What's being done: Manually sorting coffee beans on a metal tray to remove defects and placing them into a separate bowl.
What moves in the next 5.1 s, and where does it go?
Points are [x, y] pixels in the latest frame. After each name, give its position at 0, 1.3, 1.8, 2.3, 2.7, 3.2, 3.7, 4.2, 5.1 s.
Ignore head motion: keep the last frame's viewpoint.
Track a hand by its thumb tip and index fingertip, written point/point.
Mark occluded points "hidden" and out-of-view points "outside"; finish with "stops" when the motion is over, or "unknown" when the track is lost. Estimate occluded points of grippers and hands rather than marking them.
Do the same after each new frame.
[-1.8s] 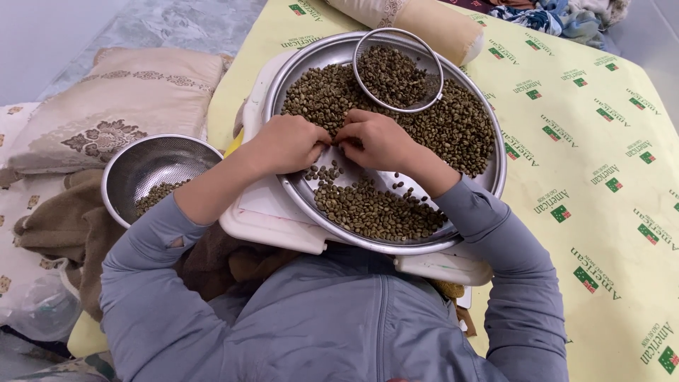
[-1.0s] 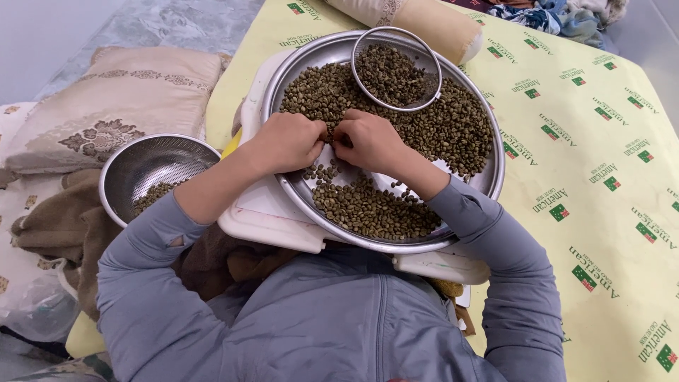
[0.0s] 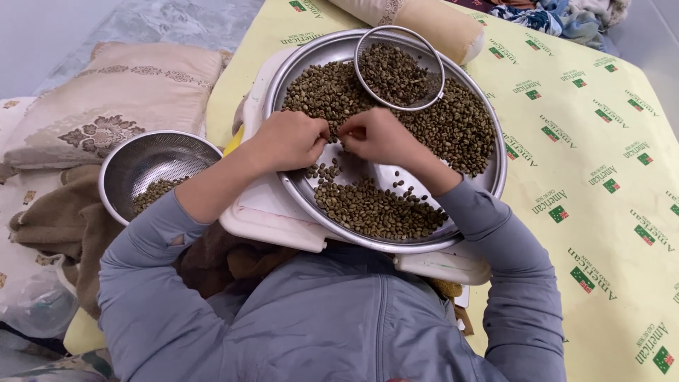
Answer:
green coffee bean: hidden [334, 143] [336, 119] [345, 106] hidden hidden hidden hidden hidden
left hand: [319, 140]/[317, 138] [321, 145]/[319, 134] [337, 126]/[328, 123] [332, 102]/[325, 114] [303, 92]/[316, 90] [317, 121]/[326, 121] [324, 132]/[322, 132] [330, 134]/[325, 137] [330, 108]/[330, 112]
right hand: [349, 140]/[340, 135] [338, 150]/[348, 147] [340, 126]/[337, 132] [348, 109]/[344, 112] [345, 133]/[339, 127] [341, 126]/[338, 121] [349, 136]/[340, 135] [344, 138]/[344, 133] [362, 110]/[358, 115]

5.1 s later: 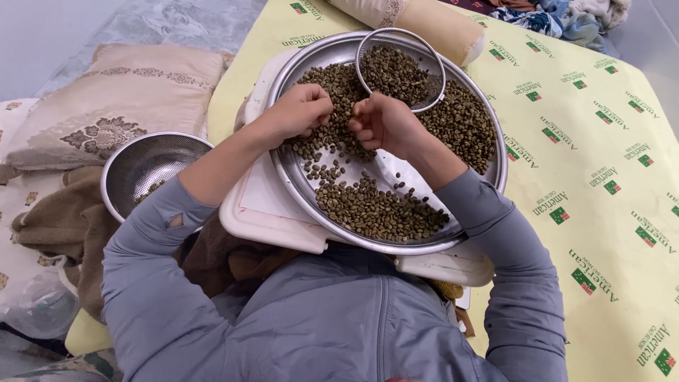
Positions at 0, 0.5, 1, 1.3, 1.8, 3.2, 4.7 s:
green coffee bean: [331, 107] [337, 117] [339, 108] [369, 97] hidden hidden hidden
left hand: [329, 109]/[329, 113] [333, 115]/[334, 119] [332, 110]/[332, 109] [311, 109]/[313, 111] [325, 142]/[327, 143] [314, 93]/[317, 97] [331, 134]/[324, 134]
right hand: [361, 111]/[357, 115] [344, 125]/[338, 118] [345, 112]/[343, 107] [366, 108]/[360, 112] [349, 139]/[342, 135] [368, 105]/[360, 106] [344, 145]/[345, 138]

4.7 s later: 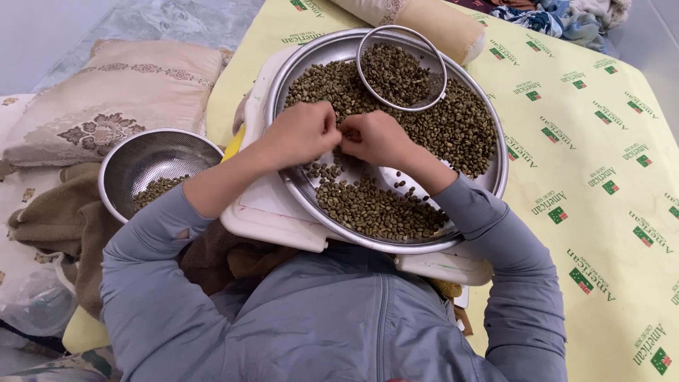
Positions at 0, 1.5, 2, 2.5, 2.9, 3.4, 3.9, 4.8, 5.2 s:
left hand: [331, 132]/[325, 132] [320, 150]/[316, 149] [324, 138]/[317, 140] [315, 112]/[321, 122] [325, 136]/[327, 136] [329, 139]/[327, 136] [331, 128]/[337, 147] [339, 138]/[321, 150] [341, 142]/[324, 154]
right hand: [344, 144]/[345, 136] [347, 126]/[342, 126] [346, 145]/[341, 136] [346, 142]/[339, 136] [355, 133]/[345, 128] [363, 142]/[352, 140] [362, 151]/[353, 145] [383, 129]/[372, 135] [363, 151]/[353, 145]

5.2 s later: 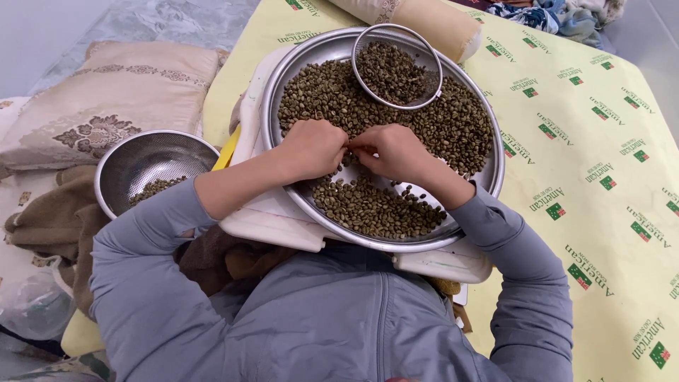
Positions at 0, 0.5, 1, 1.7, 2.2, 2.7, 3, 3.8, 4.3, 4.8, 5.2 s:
left hand: [339, 142]/[323, 154] [342, 133]/[335, 141] [343, 146]/[333, 155] [339, 121]/[342, 131] [343, 135]/[344, 142] [343, 131]/[343, 140] [342, 131]/[343, 138] [344, 140]/[350, 143] [349, 162]/[352, 164] [345, 155]/[352, 158] [344, 153]/[351, 153]
right hand: [362, 151]/[351, 145] [358, 151]/[355, 144] [363, 138]/[364, 133] [384, 120]/[376, 123] [365, 163]/[360, 159] [363, 168]/[360, 162] [369, 147]/[366, 147] [394, 118]/[388, 116] [383, 146]/[374, 145] [380, 162]/[374, 158] [380, 170]/[378, 164]

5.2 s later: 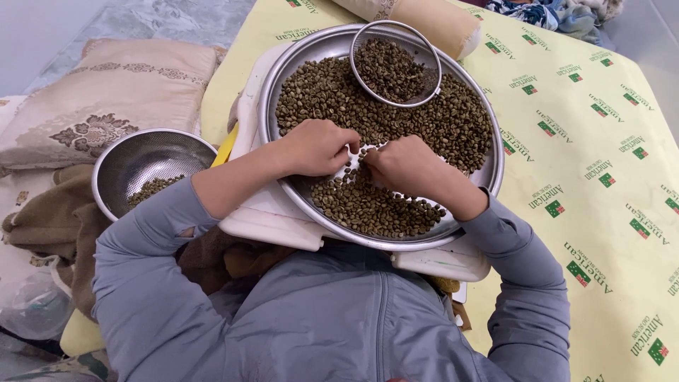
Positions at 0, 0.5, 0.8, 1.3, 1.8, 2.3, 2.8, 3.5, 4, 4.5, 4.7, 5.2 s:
left hand: [343, 153]/[349, 153] [343, 149]/[351, 148] [345, 162]/[360, 164] [361, 146]/[370, 149] [367, 141]/[362, 145] [369, 138]/[366, 139] [372, 133]/[367, 132] [366, 139]/[357, 146] [370, 136]/[362, 138] [373, 128]/[370, 138] [369, 149]/[373, 152] [368, 149]/[368, 150]
right hand: [378, 170]/[376, 165] [371, 148]/[374, 153] [413, 102]/[417, 111] [416, 104]/[409, 101] [392, 147]/[388, 143] [387, 153]/[391, 150] [416, 111]/[422, 118] [393, 155]/[387, 148] [390, 152]/[385, 149] [394, 155]/[387, 152] [394, 153]/[386, 151] [385, 158]/[384, 151]

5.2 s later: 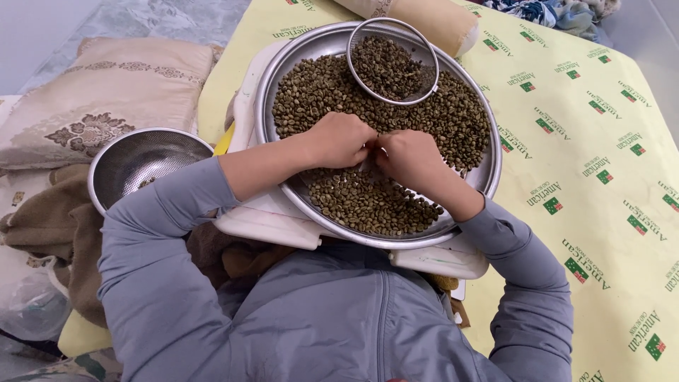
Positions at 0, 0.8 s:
right hand: [381, 155]/[380, 148] [410, 123]/[397, 127]

